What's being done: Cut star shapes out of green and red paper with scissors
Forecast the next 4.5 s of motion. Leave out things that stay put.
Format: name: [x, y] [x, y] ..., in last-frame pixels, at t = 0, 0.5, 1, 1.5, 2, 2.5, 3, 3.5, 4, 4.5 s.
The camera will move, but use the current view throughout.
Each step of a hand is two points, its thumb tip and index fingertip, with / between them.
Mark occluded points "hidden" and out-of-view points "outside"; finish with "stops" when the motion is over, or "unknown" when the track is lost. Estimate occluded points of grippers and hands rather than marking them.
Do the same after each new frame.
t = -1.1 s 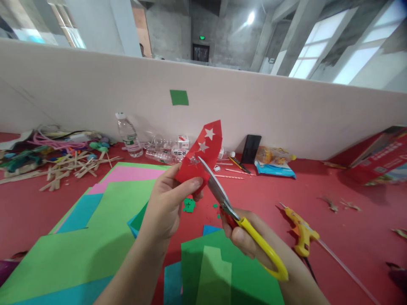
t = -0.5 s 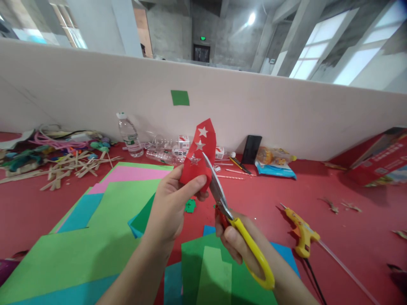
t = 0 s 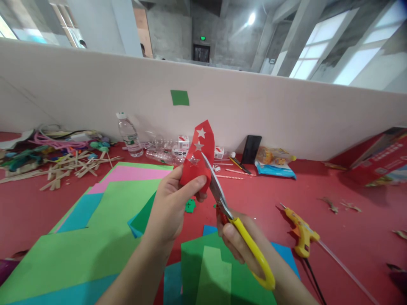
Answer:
red paper with star cutouts: [198, 158] [198, 157] [208, 159] [204, 165] [204, 168] stops
left hand: [206, 176]/[203, 179] [207, 176]/[203, 177] [197, 167]/[193, 171] [193, 169]/[191, 173] [193, 171]/[193, 178] [193, 173]/[193, 179] [194, 174]/[194, 180] [195, 174]/[195, 179] [196, 174]/[198, 174] [195, 174]/[196, 175]
right hand: [222, 223]/[229, 238] [221, 220]/[230, 237] [229, 221]/[239, 237] [218, 224]/[229, 236] [223, 231]/[228, 240] [223, 227]/[231, 238] [223, 228]/[231, 238] [225, 226]/[235, 237] [228, 230]/[235, 239] [226, 231]/[233, 238]

